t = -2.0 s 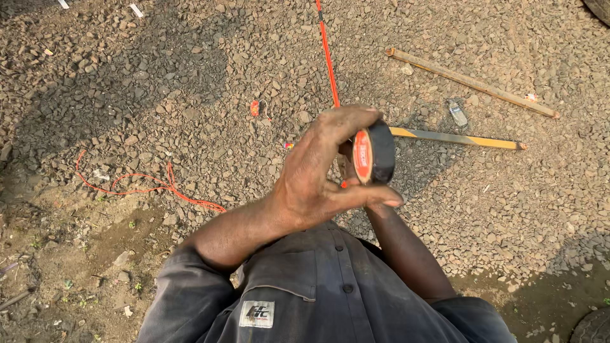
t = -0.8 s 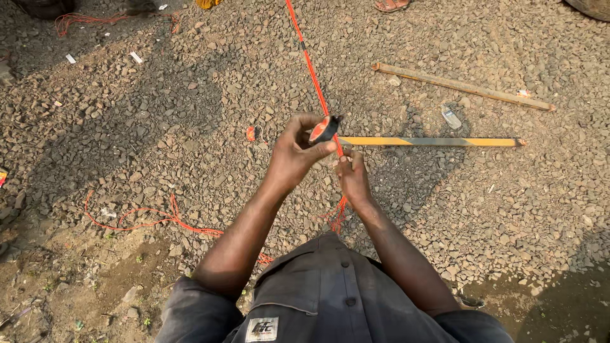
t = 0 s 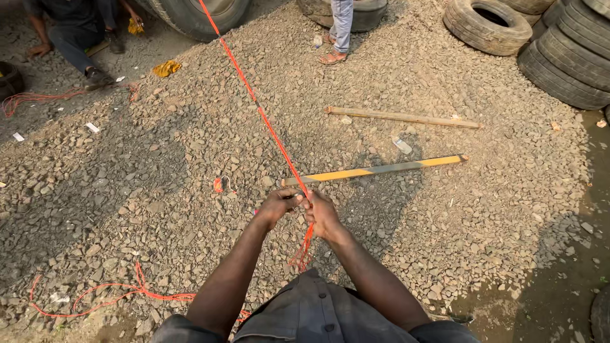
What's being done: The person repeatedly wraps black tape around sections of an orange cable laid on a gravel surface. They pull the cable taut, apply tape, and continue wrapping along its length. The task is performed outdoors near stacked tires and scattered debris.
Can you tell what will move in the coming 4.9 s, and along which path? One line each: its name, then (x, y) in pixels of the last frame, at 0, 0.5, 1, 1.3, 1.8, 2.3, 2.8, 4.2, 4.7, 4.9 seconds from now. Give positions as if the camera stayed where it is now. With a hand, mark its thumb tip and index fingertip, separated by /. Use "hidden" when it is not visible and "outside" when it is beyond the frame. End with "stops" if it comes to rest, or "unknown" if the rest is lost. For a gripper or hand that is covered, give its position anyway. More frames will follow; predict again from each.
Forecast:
black tape roll with red core: (291, 197) (294, 199) (294, 195) (293, 196) (297, 199) (307, 197) (310, 189) (299, 195) (305, 191) (308, 190)
orange cable bundle: (306, 193) (307, 197) (302, 189) (299, 189) (299, 186) (295, 194) (294, 183) (293, 187) (294, 193) (297, 184)
left hand: (301, 200)/(305, 197) (301, 201)/(301, 202) (298, 201)/(295, 204) (299, 202)/(296, 203) (303, 195)/(297, 201) (309, 192)/(301, 198) (303, 183)/(292, 189) (307, 199)/(301, 207) (303, 197)/(296, 207) (308, 189)/(298, 190)
right hand: (310, 194)/(305, 199) (312, 194)/(306, 198) (309, 195)/(311, 195) (305, 200)/(304, 202) (306, 198)/(302, 205) (302, 205)/(300, 213) (302, 200)/(301, 203) stops

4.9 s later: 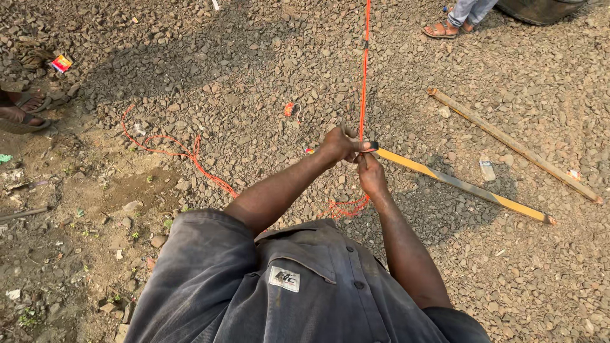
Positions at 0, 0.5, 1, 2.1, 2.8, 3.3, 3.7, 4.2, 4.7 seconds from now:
black tape roll with red core: (369, 147) (354, 147) hidden hidden (273, 184) (312, 286) outside hidden hidden
orange cable bundle: (361, 137) (354, 137) (351, 135) (351, 138) (334, 179) (355, 315) outside outside (345, 286)
left hand: (370, 146)/(360, 143) (363, 142)/(344, 157) (357, 143)/(346, 150) (362, 143)/(354, 149) (283, 168)/(288, 179) (323, 265)/(338, 271) outside outside outside/(268, 335)
right hand: (359, 156)/(356, 159) (353, 153)/(350, 158) (352, 155)/(348, 161) (352, 154)/(350, 159) (337, 184)/(325, 188) (358, 327)/(344, 333) outside (360, 231)/(365, 226) (346, 289)/(335, 283)

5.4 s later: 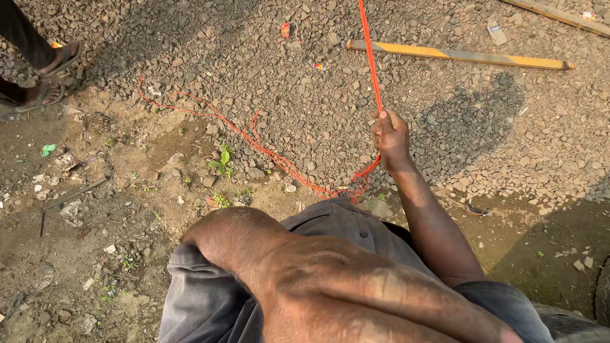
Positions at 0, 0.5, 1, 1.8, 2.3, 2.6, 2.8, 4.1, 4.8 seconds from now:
black tape roll with red core: hidden hidden hidden (367, 114) (372, 119) (377, 114) (394, 104) hidden hidden
orange cable bundle: (380, 110) (381, 108) (397, 101) (384, 112) (384, 115) (389, 111) (381, 92) (360, 101) (355, 108)
left hand: outside/(536, 285) outside/(537, 305) outside/(521, 322) (374, 120)/(372, 110) (372, 127)/(375, 123) (378, 112)/(377, 113) (386, 107)/(384, 105) (370, 106)/(357, 112) (361, 113)/(352, 127)
right hand: (383, 112)/(372, 117) (386, 110)/(374, 115) (399, 104)/(388, 109) (386, 115)/(387, 106) (383, 119)/(381, 114) (391, 118)/(392, 116) (385, 119)/(386, 119) (364, 121)/(364, 127) (359, 124)/(357, 126)

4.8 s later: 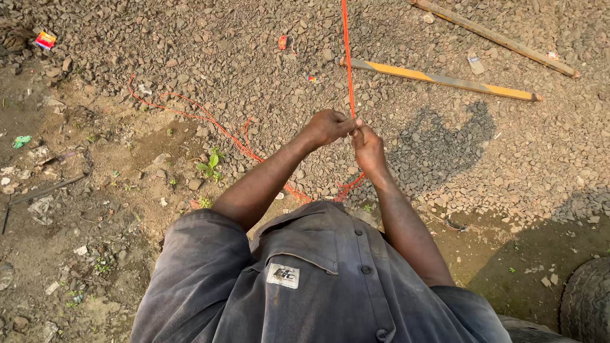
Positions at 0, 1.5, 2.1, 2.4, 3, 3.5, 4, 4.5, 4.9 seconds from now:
black tape roll with red core: hidden (343, 127) (327, 128) (298, 146) (309, 265) (304, 276) (305, 320) (311, 330) (315, 337)
orange cable bundle: (354, 115) (333, 114) (331, 113) (327, 181) (336, 201) (334, 305) outside (337, 332) (329, 309)
left hand: (359, 120)/(350, 133) (340, 121)/(327, 131) (335, 117)/(324, 126) (317, 150)/(309, 161) (321, 250)/(327, 258) (311, 257)/(323, 256) (318, 297)/(322, 305) (336, 326)/(331, 339) (328, 312)/(330, 326)
right hand: (357, 130)/(354, 133) (335, 135)/(334, 135) (333, 133)/(333, 136) (330, 125)/(331, 130) (342, 203)/(331, 207) (334, 311)/(325, 312) outside outside outside

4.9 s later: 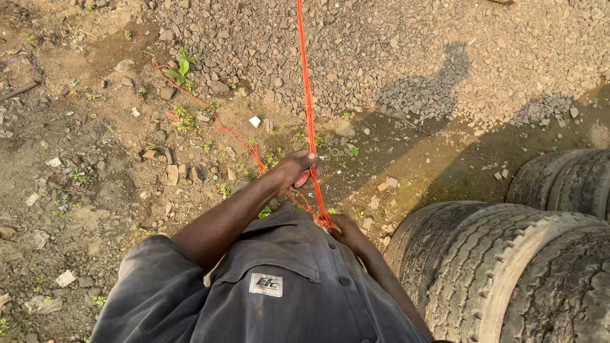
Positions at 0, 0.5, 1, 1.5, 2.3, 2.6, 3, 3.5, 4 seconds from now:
black tape roll with red core: (302, 178) hidden hidden hidden hidden hidden (292, 103) hidden hidden
orange cable bundle: (313, 162) (290, 91) (289, 91) (300, 100) (311, 106) (309, 94) (319, 113) (295, 93) (279, 48)
left hand: (313, 156)/(315, 169) (294, 171)/(295, 183) (288, 170)/(289, 183) (297, 166)/(298, 175) (316, 177)/(318, 187) (301, 185)/(302, 179) (299, 78)/(309, 88) (297, 99)/(296, 113) (251, 143)/(251, 148)
right hand: (326, 229)/(324, 212) outside (290, 2)/(291, 1) outside (310, 7)/(300, 17) (308, 31)/(298, 33) (321, 116)/(313, 122) (309, 62)/(302, 62) (277, 50)/(275, 58)

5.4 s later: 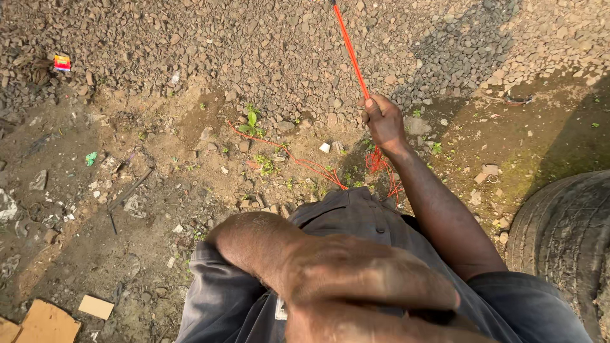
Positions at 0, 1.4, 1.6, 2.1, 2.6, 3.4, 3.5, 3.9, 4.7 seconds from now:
black tape roll with red core: hidden (336, 96) (346, 92) (363, 107) (360, 106) (345, 99) (350, 100) (369, 105) (348, 113)
orange cable bundle: (367, 97) (396, 93) (387, 93) (374, 100) (375, 99) (394, 94) (386, 98) (380, 97) (351, 107)
left hand: (435, 341)/(446, 321) (334, 88)/(340, 99) (344, 97)/(344, 102) (363, 108)/(360, 113) (365, 111)/(358, 116) (346, 100)/(346, 107) (351, 103)/(349, 110) (367, 103)/(368, 109) (348, 112)/(339, 126)
right hand: (365, 101)/(358, 106) (391, 96)/(385, 94) (387, 98)/(389, 85) (373, 103)/(369, 100) (375, 102)/(375, 103) (392, 99)/(387, 95) (388, 101)/(392, 89) (382, 102)/(375, 98) (358, 114)/(355, 122)

